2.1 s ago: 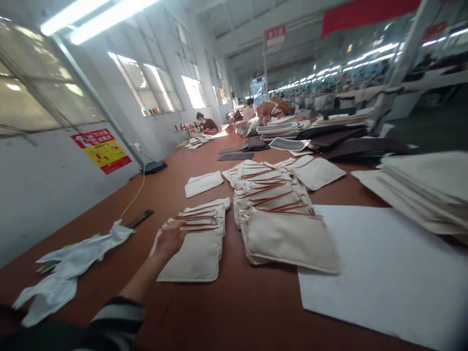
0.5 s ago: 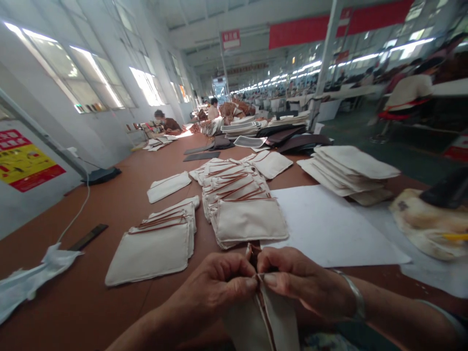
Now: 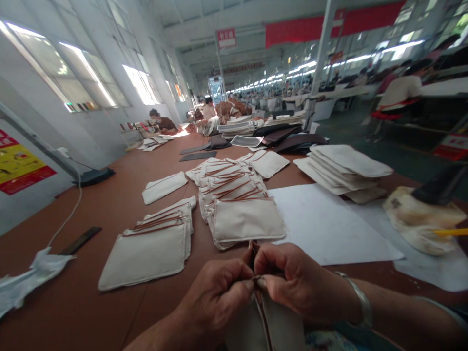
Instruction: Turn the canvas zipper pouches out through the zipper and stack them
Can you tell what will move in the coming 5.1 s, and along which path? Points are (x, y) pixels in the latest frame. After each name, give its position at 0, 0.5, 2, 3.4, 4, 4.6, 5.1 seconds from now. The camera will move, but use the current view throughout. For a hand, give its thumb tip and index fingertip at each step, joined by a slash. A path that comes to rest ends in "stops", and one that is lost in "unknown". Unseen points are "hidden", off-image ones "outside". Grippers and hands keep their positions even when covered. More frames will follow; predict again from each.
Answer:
cream canvas zipper pouch: (262, 317) (262, 321) (270, 321) (272, 325) (272, 332) (283, 315) (253, 340)
left hand: (257, 284)/(255, 300) (255, 295)/(255, 299) (253, 300)/(259, 304) (248, 300)/(257, 300) (255, 310)/(260, 310) (235, 310)/(213, 310) (227, 276)/(222, 297)
right hand: (268, 286)/(264, 284) (271, 298)/(269, 305) (276, 295)/(282, 306) (284, 302)/(276, 312) (287, 307)/(279, 311) (298, 261)/(295, 262) (267, 330)/(268, 315)

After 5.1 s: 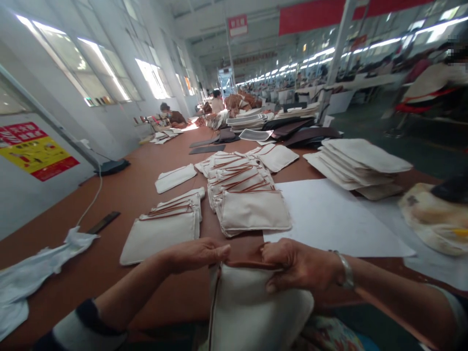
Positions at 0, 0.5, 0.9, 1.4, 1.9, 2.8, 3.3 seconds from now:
cream canvas zipper pouch: (256, 307) (266, 290) (265, 295) (266, 294) (261, 297) (260, 295) (265, 297)
left hand: (234, 252)/(229, 271) (274, 287)/(274, 283) (280, 284)/(272, 280) (274, 281)/(275, 288) (272, 273)/(271, 283) (270, 280)/(270, 288) (267, 274)/(261, 282)
right hand: (269, 297)/(270, 289) (289, 279)/(267, 253) (283, 277)/(282, 272) (284, 258)/(280, 262) (281, 272)/(278, 277) (287, 242)/(286, 251) (268, 273)/(272, 271)

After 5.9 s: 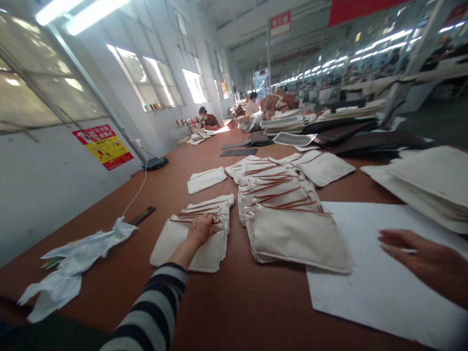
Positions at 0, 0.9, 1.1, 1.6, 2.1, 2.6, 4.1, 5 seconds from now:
cream canvas zipper pouch: (192, 248) outside outside outside outside outside outside outside
cream canvas zipper pouch: hidden (250, 276) (255, 280) (269, 291) stops
left hand: (217, 225)/(216, 218) outside outside outside outside outside outside outside
right hand: (371, 243)/(365, 238) (308, 336)/(281, 281) unknown

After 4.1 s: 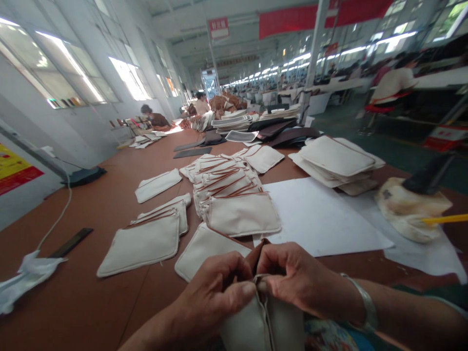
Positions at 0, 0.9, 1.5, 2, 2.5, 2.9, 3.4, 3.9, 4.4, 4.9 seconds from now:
cream canvas zipper pouch: (262, 314) (261, 319) (269, 321) (271, 320) (227, 330) (240, 309) (266, 306) (275, 310) stops
left hand: (254, 287)/(248, 291) (265, 285)/(253, 304) (265, 299)/(249, 316) (237, 328)/(244, 311) unknown
right hand: (262, 288)/(264, 288) (283, 314)/(267, 310) (270, 302)/(288, 310) (273, 305)/(287, 317) (246, 312)/(234, 267) (268, 281)/(276, 277) (267, 293)/(261, 288) (276, 301)/(285, 297) (287, 299)/(290, 298) (282, 293)/(292, 306)

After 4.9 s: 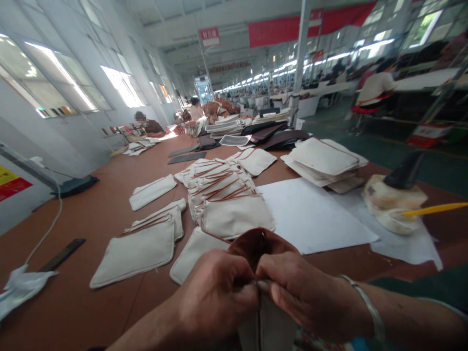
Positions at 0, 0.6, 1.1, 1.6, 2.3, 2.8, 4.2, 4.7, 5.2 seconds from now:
cream canvas zipper pouch: (261, 304) (264, 312) (265, 309) (258, 305) (252, 300) (252, 302) (255, 306) (259, 262) (291, 193)
left hand: (255, 290)/(250, 306) (259, 296)/(258, 307) (252, 293)/(255, 307) (263, 284)/(254, 295) (255, 286)/(247, 296) (250, 292)/(249, 303) (240, 307)/(247, 302) (242, 238)/(239, 244) (213, 219)/(215, 216)
right hand: (267, 285)/(275, 296) (270, 291)/(278, 299) (274, 287)/(274, 291) (275, 296)/(265, 297) (272, 288)/(266, 295) (278, 306)/(267, 305) (262, 280)/(273, 286) (264, 269)/(252, 235) unknown

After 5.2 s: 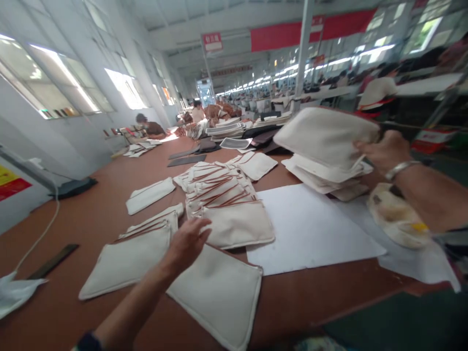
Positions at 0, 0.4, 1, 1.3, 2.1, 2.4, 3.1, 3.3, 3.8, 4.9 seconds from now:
cream canvas zipper pouch: (298, 213) (320, 163) stops
cream canvas zipper pouch: (218, 290) (215, 289) outside outside (198, 345) outside outside outside outside outside
left hand: (209, 230)/(211, 226) (247, 270)/(248, 268) outside/(212, 339) outside/(203, 338) (215, 315)/(216, 326) (218, 317)/(214, 333) (216, 306)/(218, 319) (220, 304)/(221, 309) (225, 303)/(226, 313) (239, 328)/(235, 334)

